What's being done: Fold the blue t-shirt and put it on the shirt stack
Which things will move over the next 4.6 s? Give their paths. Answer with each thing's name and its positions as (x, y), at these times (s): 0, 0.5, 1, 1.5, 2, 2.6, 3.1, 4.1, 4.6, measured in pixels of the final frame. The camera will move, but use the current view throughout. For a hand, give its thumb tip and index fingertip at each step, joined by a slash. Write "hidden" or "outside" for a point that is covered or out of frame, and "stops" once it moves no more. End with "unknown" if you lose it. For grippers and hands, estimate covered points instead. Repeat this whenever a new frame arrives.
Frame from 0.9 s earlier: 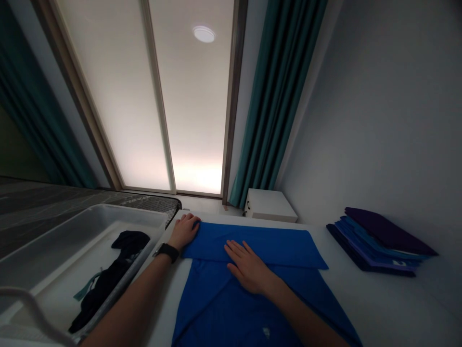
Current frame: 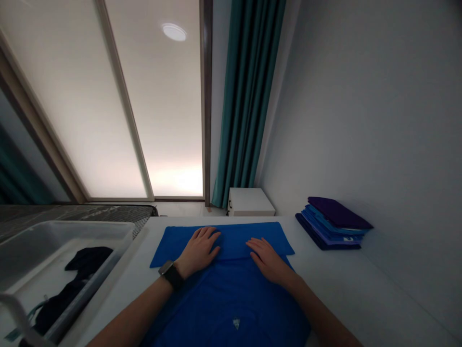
blue t-shirt: (230, 282) (226, 277) (224, 268) (226, 269) (229, 271) (227, 269) stops
left hand: (219, 247)/(222, 234) (281, 253)/(280, 253) (296, 254)/(294, 253) (288, 244)/(292, 244) (273, 210)/(278, 208) (288, 223)/(291, 221) (286, 273)/(288, 270) (283, 269)/(288, 258) (283, 270)/(287, 257)
right hand: (251, 252)/(245, 244) (294, 240)/(285, 236) (305, 235)/(298, 233) (304, 236)/(296, 232) (299, 235)/(292, 229) (279, 220)/(277, 222) (275, 223)/(273, 221) (294, 249)/(287, 237) (299, 252)/(289, 242)

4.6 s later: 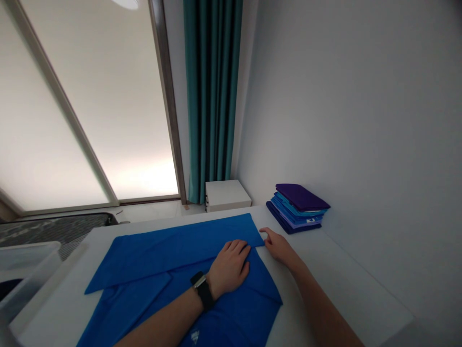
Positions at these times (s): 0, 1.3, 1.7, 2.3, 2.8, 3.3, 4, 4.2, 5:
blue t-shirt: (188, 273) (190, 284) (191, 288) (195, 288) (194, 287) stops
left hand: (249, 264)/(253, 249) (218, 259)/(220, 255) (195, 264)/(196, 265) (186, 248)/(187, 231) (166, 251)/(167, 234) (166, 248)/(168, 232) (135, 243)/(129, 233) (133, 243)/(129, 233) (145, 245)/(142, 232)
right hand: (268, 241)/(259, 232) (261, 238)/(263, 243) (261, 238)/(263, 244) (213, 235)/(213, 222) (215, 234)/(220, 221) (221, 230)/(227, 218) stops

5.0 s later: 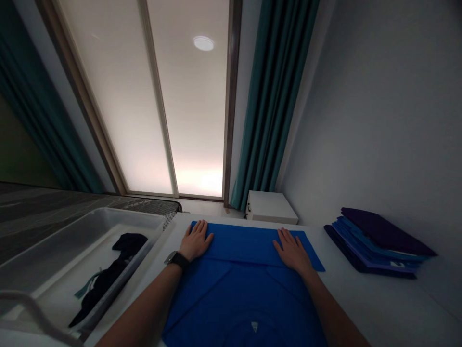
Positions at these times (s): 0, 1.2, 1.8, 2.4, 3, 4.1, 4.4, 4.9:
left hand: (212, 234)/(208, 222) (222, 239)/(219, 226) (210, 225)/(211, 219) (203, 223)/(206, 224) (200, 224)/(202, 225) (198, 220)/(202, 220) (196, 220)/(201, 217) (194, 223)/(193, 221)
right hand: (275, 241)/(280, 230) (276, 240)/(281, 229) (297, 241)/(301, 233) (297, 242)/(301, 233) (293, 233)/(289, 226) (296, 226)/(293, 228) (298, 226)/(293, 225) (307, 230)/(302, 229)

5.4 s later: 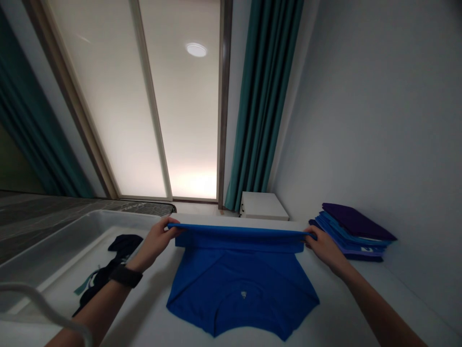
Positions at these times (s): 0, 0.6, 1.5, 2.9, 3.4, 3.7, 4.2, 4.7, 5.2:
blue t-shirt: (241, 273) (240, 285) (239, 274) (242, 274) (243, 278) (243, 278) (246, 277) stops
left hand: (183, 226)/(180, 226) (173, 289)/(175, 284) (174, 276)/(175, 276) (172, 275)/(174, 280) (164, 268)/(171, 252) (158, 268)/(161, 243) (164, 257)/(170, 246) (177, 228)/(185, 228) (181, 238)/(185, 235)
right hand: (304, 235)/(303, 236) (311, 290)/(307, 284) (308, 289)/(302, 287) (209, 276)/(200, 273) (168, 282)/(173, 268) (181, 256)/(181, 259) (201, 229)/(202, 237) (186, 243)/(186, 247) (179, 262)/(175, 257)

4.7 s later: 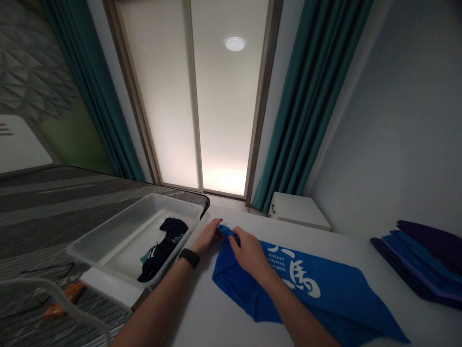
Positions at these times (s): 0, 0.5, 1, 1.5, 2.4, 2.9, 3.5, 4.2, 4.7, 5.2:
blue t-shirt: (296, 284) (295, 284) (295, 285) (293, 284) (291, 283) (290, 283) (286, 282) (285, 283) (278, 276) (276, 275)
left hand: (220, 220)/(225, 221) (221, 229)/(224, 227) (225, 230)/(224, 226) (224, 227)/(225, 229) (218, 227)/(219, 229) (243, 253)/(243, 236) (249, 258)/(250, 239) (248, 260)/(248, 239) (242, 254)/(242, 236) (254, 264)/(255, 241)
right hand: (231, 236)/(230, 240) (224, 254)/(219, 248) (236, 247)/(239, 232) (245, 241)/(245, 231) unknown

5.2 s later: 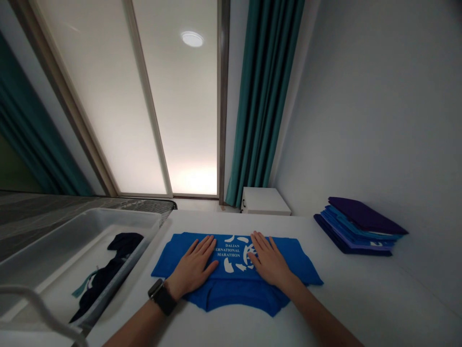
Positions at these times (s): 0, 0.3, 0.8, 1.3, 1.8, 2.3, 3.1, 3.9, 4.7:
blue t-shirt: (238, 269) (237, 269) (232, 266) (228, 266) (227, 265) (230, 266) (227, 264) stops
right hand: (249, 253)/(252, 236) (264, 255)/(267, 239) (292, 247)/(284, 235) (310, 235)/(302, 228) (313, 233)/(308, 229) (317, 236)/(311, 229) (306, 233)/(297, 229) (288, 235)/(283, 230) (299, 237)/(291, 227)

